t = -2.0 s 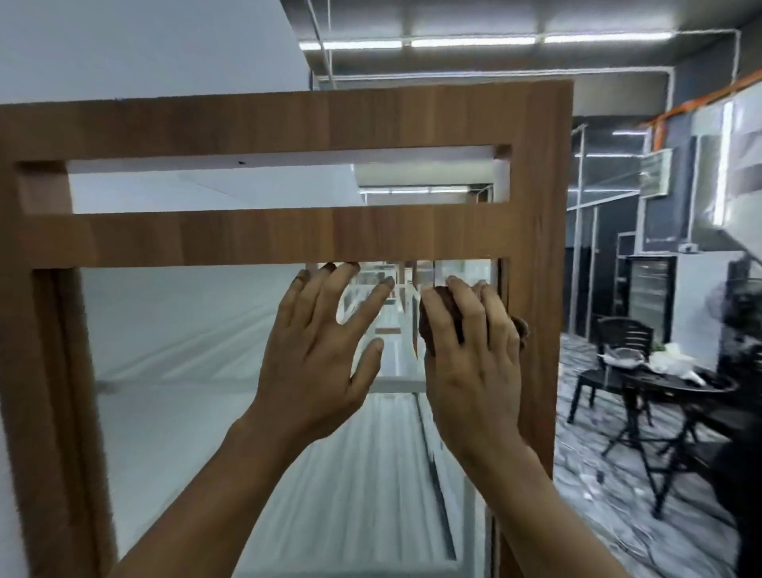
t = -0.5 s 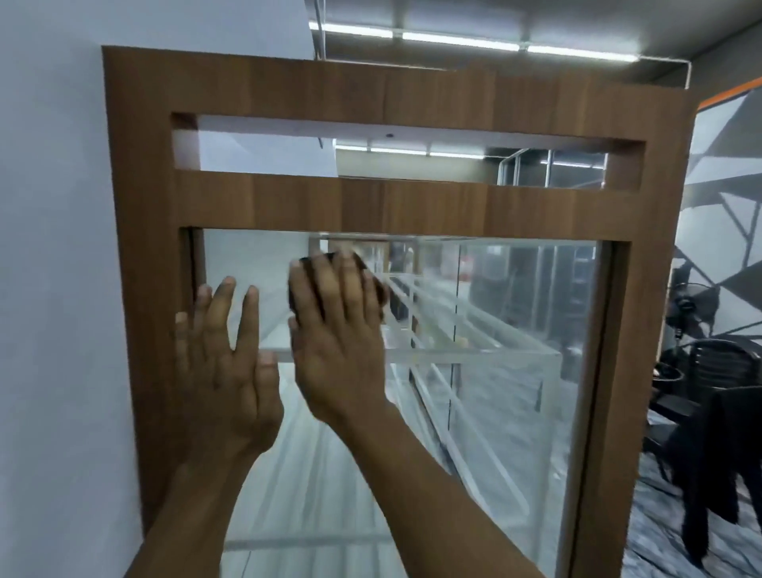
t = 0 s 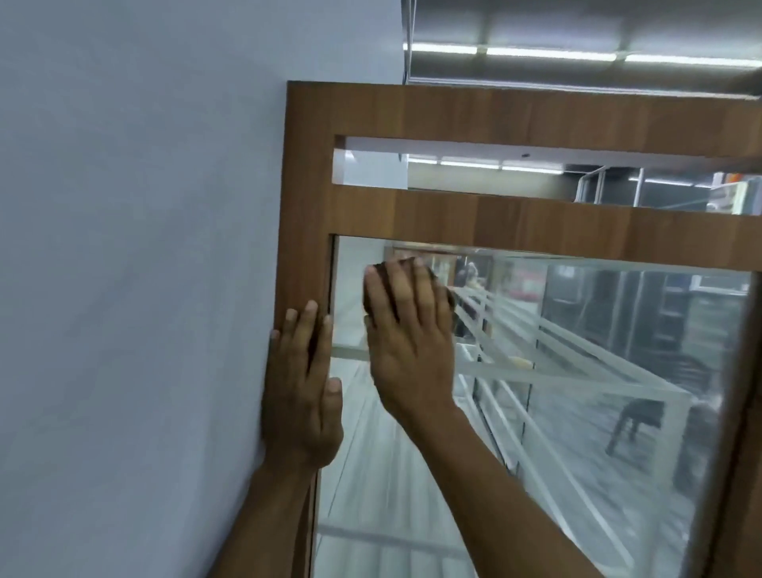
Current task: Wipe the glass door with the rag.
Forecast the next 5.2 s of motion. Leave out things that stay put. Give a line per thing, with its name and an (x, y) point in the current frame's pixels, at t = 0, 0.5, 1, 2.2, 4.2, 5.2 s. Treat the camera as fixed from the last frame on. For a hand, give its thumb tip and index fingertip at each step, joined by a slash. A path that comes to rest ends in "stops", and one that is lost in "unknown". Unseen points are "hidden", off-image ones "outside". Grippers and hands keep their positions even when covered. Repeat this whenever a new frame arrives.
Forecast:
dark brown rag: (407, 290) (515, 360) (534, 419) outside outside outside
left hand: (330, 364)/(325, 312) (333, 369)/(326, 318) (388, 438)/(389, 379) outside outside outside
right hand: (379, 309)/(383, 263) (471, 366)/(500, 329) (495, 433)/(509, 394) outside outside outside/(429, 562)

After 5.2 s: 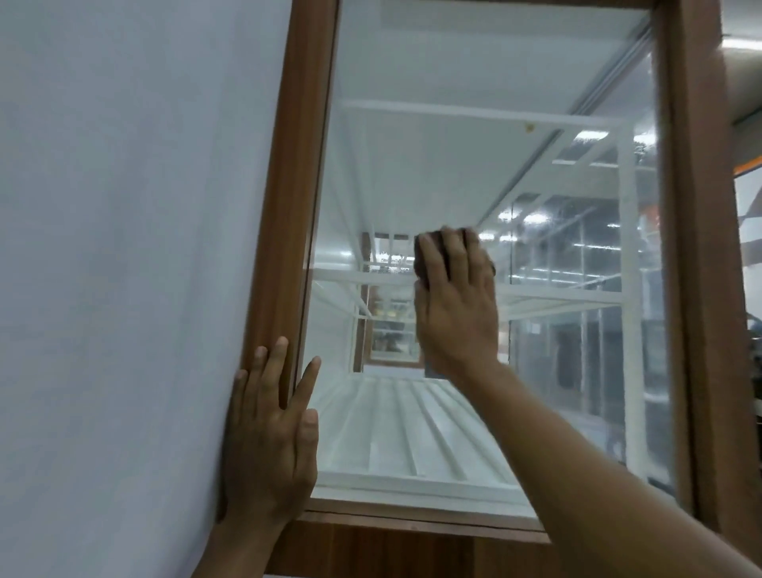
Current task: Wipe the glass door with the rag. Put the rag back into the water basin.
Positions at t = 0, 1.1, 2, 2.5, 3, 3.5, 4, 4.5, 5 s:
dark brown rag: (451, 257) (465, 177) (716, 155) outside outside (700, 384) (606, 371) (542, 360) (511, 360)
left hand: (309, 400)/(313, 353) (381, 193)/(377, 175) (624, 149)/(591, 188) outside outside (668, 379)/(662, 385) (589, 369)/(586, 373) (533, 360)/(532, 363) (509, 363)/(507, 357)
right hand: (423, 281)/(430, 235) (446, 199)/(451, 155) (720, 157)/(685, 156) outside outside (706, 386)/(690, 385) (610, 373)/(601, 373) (541, 361)/(536, 359) (510, 356)/(508, 358)

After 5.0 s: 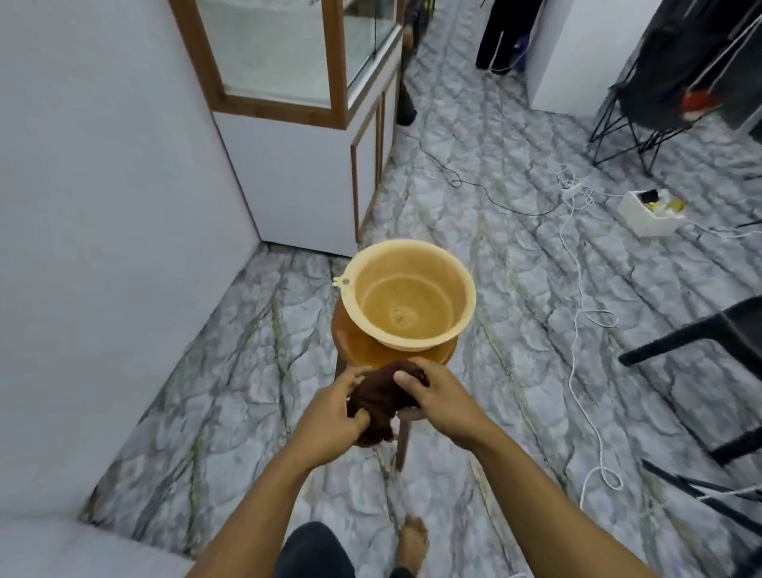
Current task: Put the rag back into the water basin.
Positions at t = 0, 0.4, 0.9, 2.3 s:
dark brown rag: (383, 398) (383, 333) (381, 324) (394, 337)
left hand: (369, 408)/(383, 369) (358, 328)/(372, 328) (370, 304)/(375, 318) (367, 327)/(377, 312)
right hand: (395, 370)/(387, 372) (399, 325)/(406, 324) (403, 315)/(409, 307) (426, 328)/(417, 324)

